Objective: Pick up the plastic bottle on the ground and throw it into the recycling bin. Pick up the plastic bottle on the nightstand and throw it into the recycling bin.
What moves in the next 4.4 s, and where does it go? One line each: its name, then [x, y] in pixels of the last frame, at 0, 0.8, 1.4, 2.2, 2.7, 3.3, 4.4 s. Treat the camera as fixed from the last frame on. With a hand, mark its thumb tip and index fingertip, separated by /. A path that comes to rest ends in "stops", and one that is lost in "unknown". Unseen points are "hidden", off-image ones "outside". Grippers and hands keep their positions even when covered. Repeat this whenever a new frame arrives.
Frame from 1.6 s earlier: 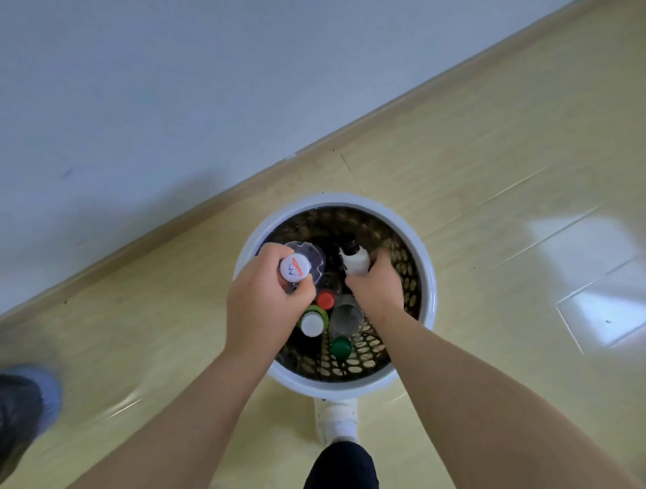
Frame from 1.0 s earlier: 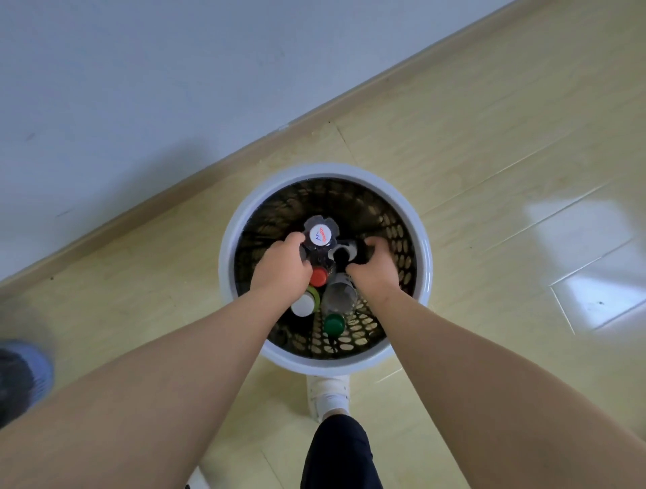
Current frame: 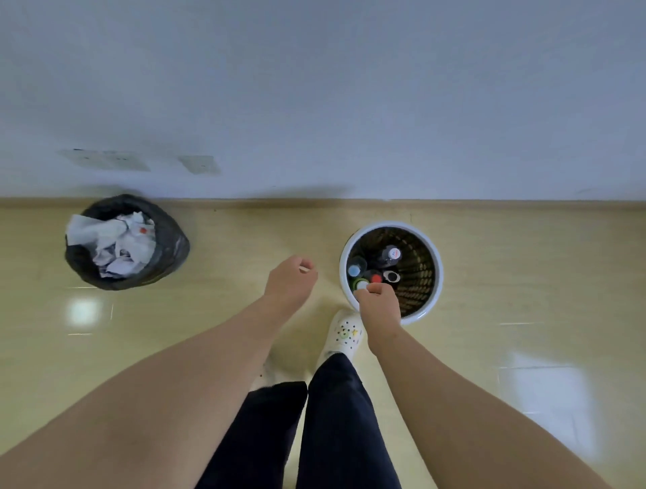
left hand: [313, 269]/[316, 267] outside unknown
right hand: [359, 292]/[362, 285] outside unknown

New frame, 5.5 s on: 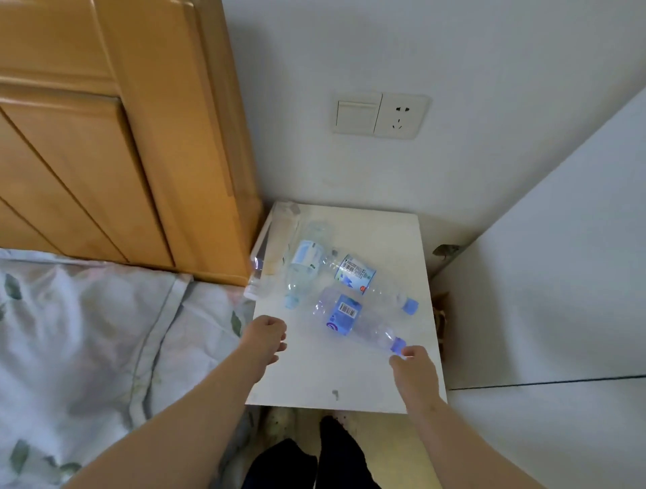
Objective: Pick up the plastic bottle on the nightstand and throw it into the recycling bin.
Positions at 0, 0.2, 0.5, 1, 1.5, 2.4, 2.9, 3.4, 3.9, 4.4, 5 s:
square clear bottle with white cap: [273, 245] [273, 245] [274, 242] [267, 262] [259, 338] hidden hidden hidden hidden hidden hidden
clear bottle with purple-blue label: [355, 320] [355, 320] [351, 317] [347, 317] [362, 335] hidden hidden hidden hidden hidden hidden
left hand: [280, 327]/[284, 327] [271, 310]/[269, 304] [271, 286]/[241, 285] [277, 313]/[267, 308] [285, 395]/[277, 395] unknown
right hand: [393, 361]/[397, 355] [395, 350]/[406, 334] [379, 346]/[380, 324] [371, 362]/[372, 350] [392, 388]/[391, 377] unknown

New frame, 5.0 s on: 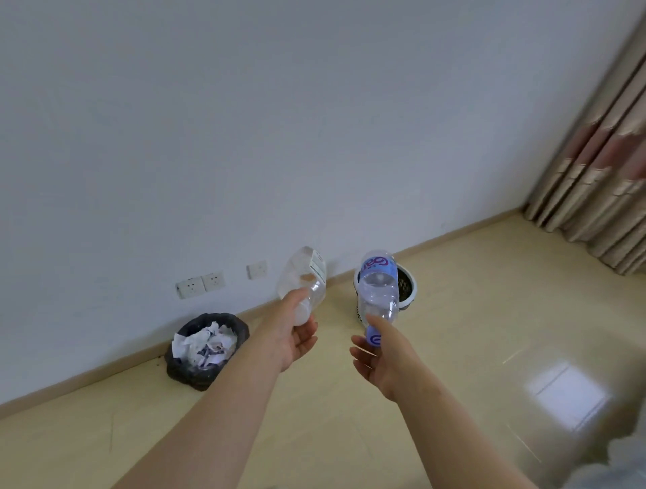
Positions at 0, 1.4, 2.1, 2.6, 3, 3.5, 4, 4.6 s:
square clear bottle with white cap: [303, 281] [376, 227] [366, 241] [347, 247] [350, 247] [377, 231] [392, 258] [392, 266]
clear bottle with purple-blue label: [378, 291] [399, 255] [383, 272] [370, 281] [367, 284] stops
left hand: [310, 289]/[309, 305] [376, 229]/[374, 234] [362, 231]/[354, 238] [343, 240]/[336, 246] [348, 242]/[342, 247] [373, 230]/[367, 231] [397, 258]/[389, 257] [392, 268]/[388, 266]
right hand: [363, 316]/[360, 326] [400, 245]/[401, 247] [383, 261]/[385, 263] [371, 268]/[375, 279] [367, 274]/[369, 281] [394, 269]/[394, 268] [408, 280]/[408, 279] [411, 278]/[411, 278]

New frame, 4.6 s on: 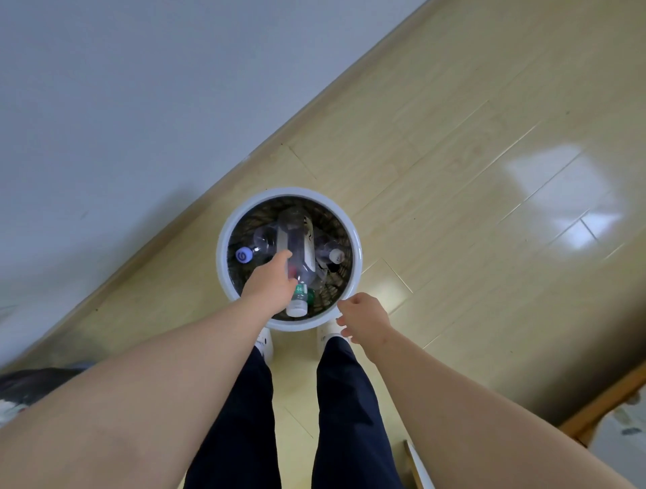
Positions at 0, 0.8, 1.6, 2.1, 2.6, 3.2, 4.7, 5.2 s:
square clear bottle with white cap: [296, 254] [300, 268] stops
left hand: [293, 275]/[289, 249] [322, 149]/[355, 143] unknown
right hand: [342, 304]/[342, 312] [377, 222]/[367, 232] unknown

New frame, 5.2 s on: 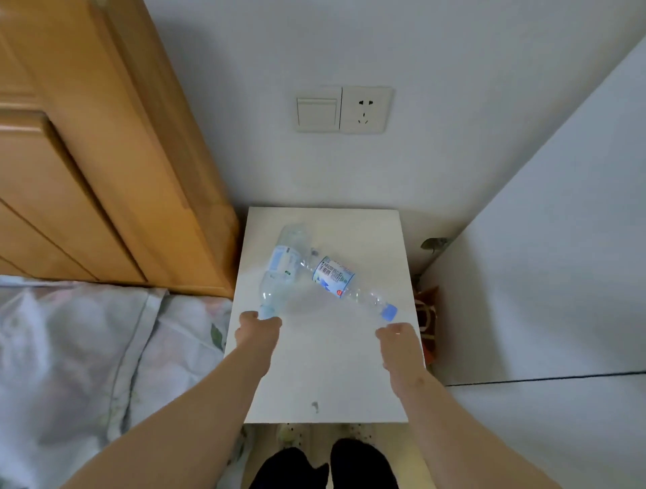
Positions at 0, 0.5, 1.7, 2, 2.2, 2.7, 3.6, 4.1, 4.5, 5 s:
pale green-tinted bottle with light blue cap: [283, 268] [284, 264] outside hidden hidden hidden hidden hidden hidden hidden
clear bottle with colorful label and blue cap: [346, 284] [340, 281] outside hidden hidden hidden hidden hidden hidden hidden
left hand: [276, 319]/[258, 312] [287, 310]/[269, 310] outside unknown
right hand: [378, 333]/[381, 329] [374, 313]/[379, 296] outside unknown

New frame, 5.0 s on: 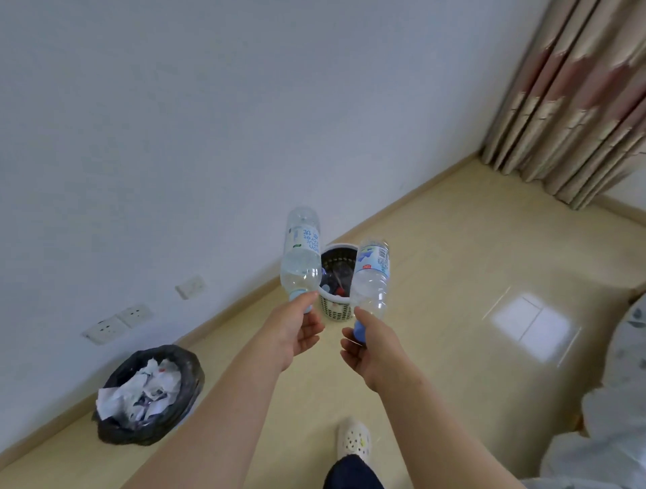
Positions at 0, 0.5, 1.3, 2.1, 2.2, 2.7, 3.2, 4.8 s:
pale green-tinted bottle with light blue cap: [301, 254] [327, 191] [332, 243] [335, 271] [333, 272] [333, 266] [333, 269] [258, 303]
clear bottle with colorful label and blue cap: [369, 282] [379, 201] [365, 248] [365, 265] [357, 265] [358, 262] [359, 263] [290, 287]
perforated bin with white rim: [342, 281] [342, 281] [342, 281] [342, 281] [342, 281] [342, 281] [342, 281] [276, 305]
left hand: [317, 291]/[316, 305] [340, 206]/[341, 216] [340, 248]/[341, 254] [347, 285]/[346, 285] [343, 283]/[343, 287] [337, 278]/[332, 283] [339, 283]/[324, 285] [243, 323]/[240, 327]
right hand: [351, 309]/[350, 322] [371, 218]/[371, 223] [366, 257]/[369, 262] [367, 277]/[372, 279] [365, 274]/[370, 278] [365, 274]/[371, 279] [370, 278]/[377, 278] [305, 282]/[303, 279]

